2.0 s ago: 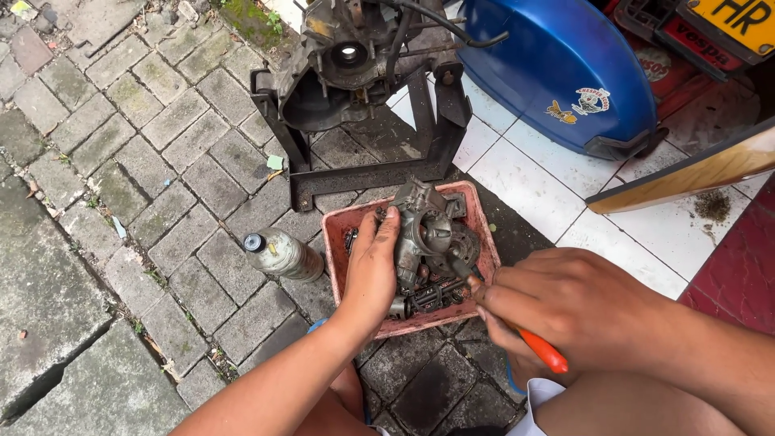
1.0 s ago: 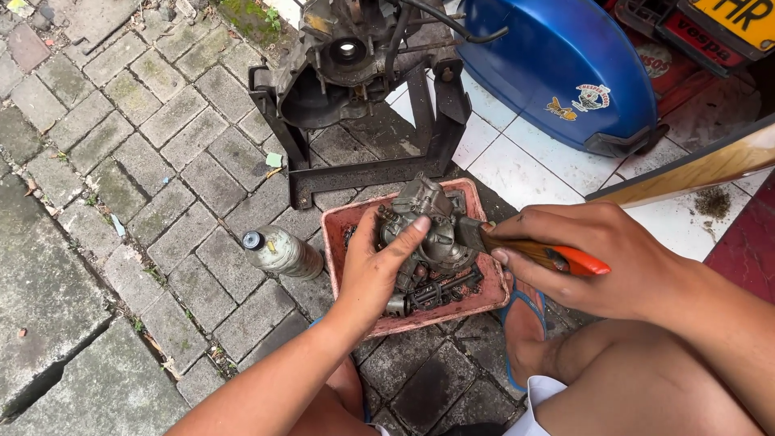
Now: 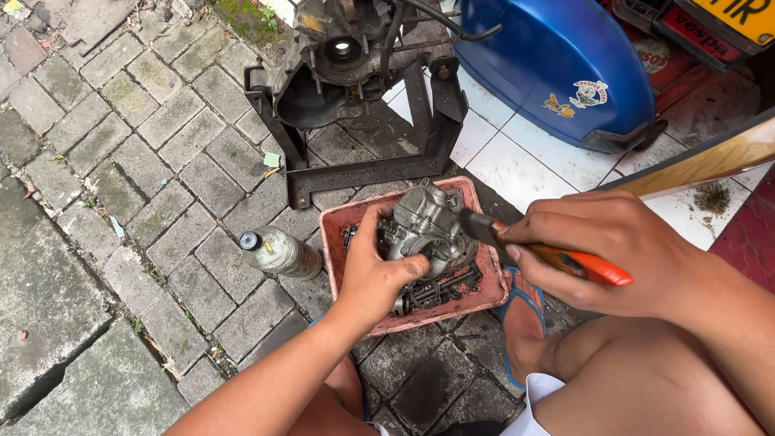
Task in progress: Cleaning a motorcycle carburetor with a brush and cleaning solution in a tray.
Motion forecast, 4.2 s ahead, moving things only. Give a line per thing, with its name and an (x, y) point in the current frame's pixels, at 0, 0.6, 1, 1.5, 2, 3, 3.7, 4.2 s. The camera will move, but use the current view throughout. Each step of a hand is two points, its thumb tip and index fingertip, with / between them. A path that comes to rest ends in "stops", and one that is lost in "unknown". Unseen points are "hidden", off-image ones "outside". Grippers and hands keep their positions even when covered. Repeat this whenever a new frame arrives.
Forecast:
paintbrush with orange-tipped handle: (540, 249) (544, 245) (539, 248) (535, 231) (537, 232) (543, 264) (538, 237) (540, 234)
left hand: (425, 266)/(404, 214) (432, 263)/(411, 216) (434, 278)/(420, 222) (433, 276)/(411, 217) (433, 278)/(416, 220) (433, 260)/(406, 214) (406, 245)/(397, 205) (426, 254)/(407, 215)
right hand: (512, 254)/(503, 241) (515, 257)/(507, 236) (512, 264)/(493, 239) (506, 241)/(504, 224) (509, 241)/(494, 220) (519, 269)/(508, 267) (506, 239)/(495, 223) (508, 246)/(501, 220)

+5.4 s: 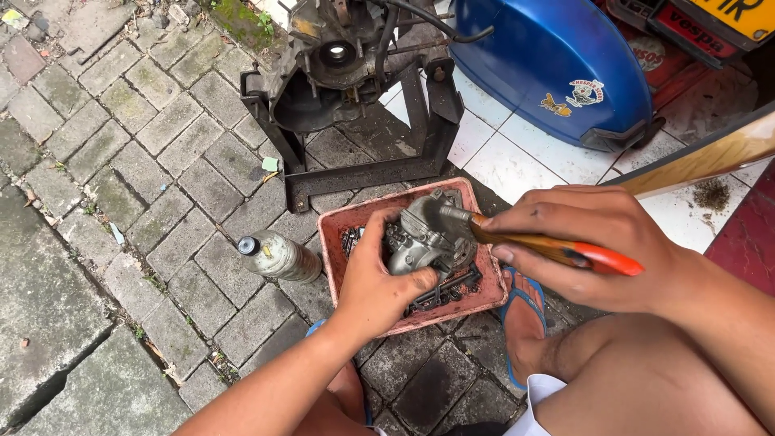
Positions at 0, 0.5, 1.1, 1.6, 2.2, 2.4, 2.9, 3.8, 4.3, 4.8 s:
grey metal carburetor: (425, 236) (430, 244) (428, 244) (424, 233) (424, 230) (424, 230) (419, 230) (407, 231) stops
paintbrush with orange-tipped handle: (533, 241) (536, 217) (533, 219) (532, 228) (538, 240) (536, 224) (538, 226) (522, 258) (511, 282) (496, 263)
left hand: (428, 274)/(409, 217) (440, 290)/(414, 221) (436, 285)/(415, 221) (429, 273)/(408, 215) (424, 265)/(404, 217) (423, 260)/(404, 217) (406, 243)/(408, 223) (372, 227)/(399, 224) stops
right hand: (500, 254)/(485, 230) (501, 221)/(495, 204) (499, 224)/(493, 203) (502, 237)/(495, 213) (503, 242)/(504, 235) (504, 231)/(496, 205) (505, 227)/(502, 210) (495, 264)/(481, 252) (483, 296)/(468, 286) (470, 277)/(459, 256)

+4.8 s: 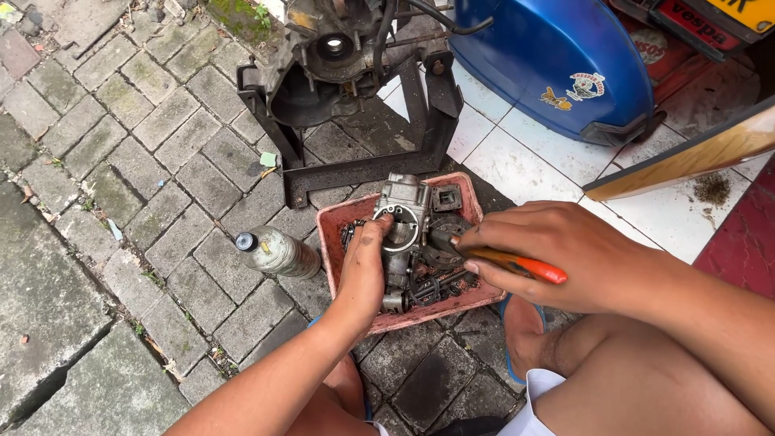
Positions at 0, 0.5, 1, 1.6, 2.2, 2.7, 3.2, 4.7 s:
paintbrush with orange-tipped handle: (496, 258) (502, 283) (491, 302) (485, 294) (482, 312) (503, 306) (489, 314) (488, 290)
left hand: (370, 221)/(394, 215) (378, 221)/(400, 225) (373, 222)/(396, 218) (378, 222)/(398, 233) (384, 223)/(404, 233) (388, 222)/(406, 238) (382, 222)/(401, 227) (381, 218)/(401, 247)
right hand: (470, 272)/(460, 251) (488, 294)/(458, 276) (478, 311)/(447, 300) (485, 295)/(442, 279) (497, 328)/(443, 317) (484, 316)/(466, 312) (482, 341)/(451, 319) (492, 293)/(451, 274)

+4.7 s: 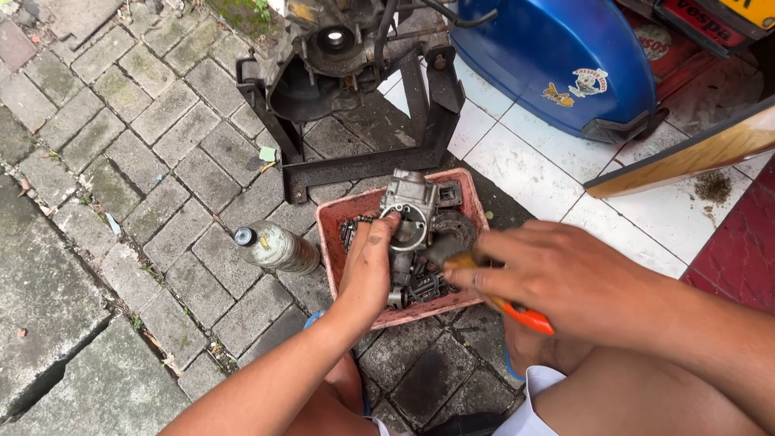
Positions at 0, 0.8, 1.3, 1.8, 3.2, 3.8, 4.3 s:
paintbrush with orange-tipped handle: (489, 288) (488, 287) (488, 301) (487, 289) (494, 289) (486, 311) (490, 312)
left hand: (381, 215)/(401, 245) (383, 217)/(403, 235) (383, 220)/(406, 242) (374, 218)/(397, 216) (371, 223)/(391, 209) (379, 217)/(396, 216) (380, 220)/(398, 213)
right hand: (493, 291)/(452, 272) (495, 293)/(453, 281) (493, 309)/(450, 295) (493, 301)/(446, 277) (477, 317)/(454, 269) (475, 313)/(442, 298) (480, 324)/(446, 304)

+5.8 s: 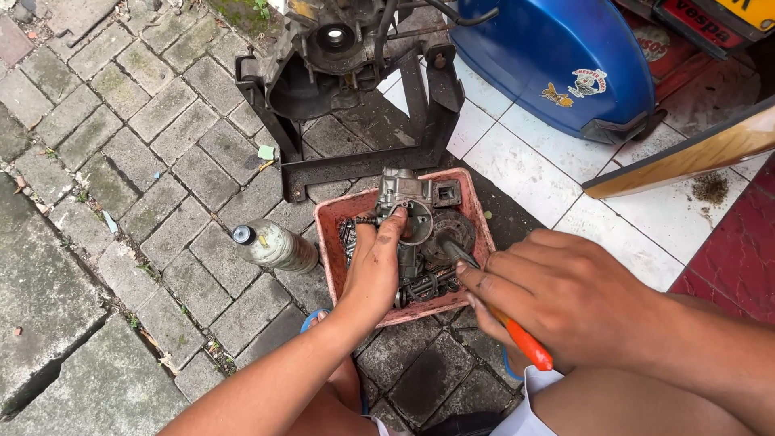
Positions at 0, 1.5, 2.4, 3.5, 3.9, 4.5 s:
paintbrush with orange-tipped handle: (496, 309) (489, 300) (511, 268) (525, 243) (515, 276) (512, 269)
left hand: (394, 211)/(396, 234) (402, 212)/(399, 237) (402, 212)/(402, 240) (387, 225)/(386, 220) (370, 225)/(377, 232) (373, 230)/(376, 203)
right hand: (471, 296)/(466, 277) (472, 302)/(463, 284) (483, 264)/(476, 252) (502, 253)/(483, 231) (492, 283)/(475, 261) (480, 273)/(472, 258)

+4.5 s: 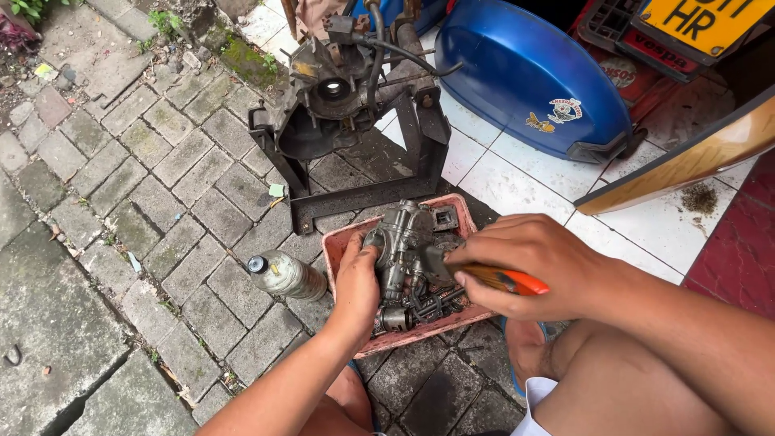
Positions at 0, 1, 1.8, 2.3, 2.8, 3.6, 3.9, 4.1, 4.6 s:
paintbrush with orange-tipped handle: (482, 274) (452, 302) (451, 314) (437, 331) (447, 323) (436, 331) (444, 318) (438, 322) (437, 316)
left hand: (370, 251)/(373, 227) (369, 254)/(362, 235) (377, 252)/(370, 232) (379, 255)/(372, 234) (380, 256)/(375, 237) (383, 256)/(375, 235) (375, 253)/(358, 235) (376, 252)/(363, 233) (370, 254)/(370, 237)
right hand: (455, 279)/(448, 267) (433, 310)/(418, 296) (436, 315)/(425, 297) (428, 328)/(417, 322) (448, 325)/(424, 320) (445, 329)/(418, 323) (451, 314)/(424, 308) (446, 320)/(422, 311) (456, 313)/(418, 301)

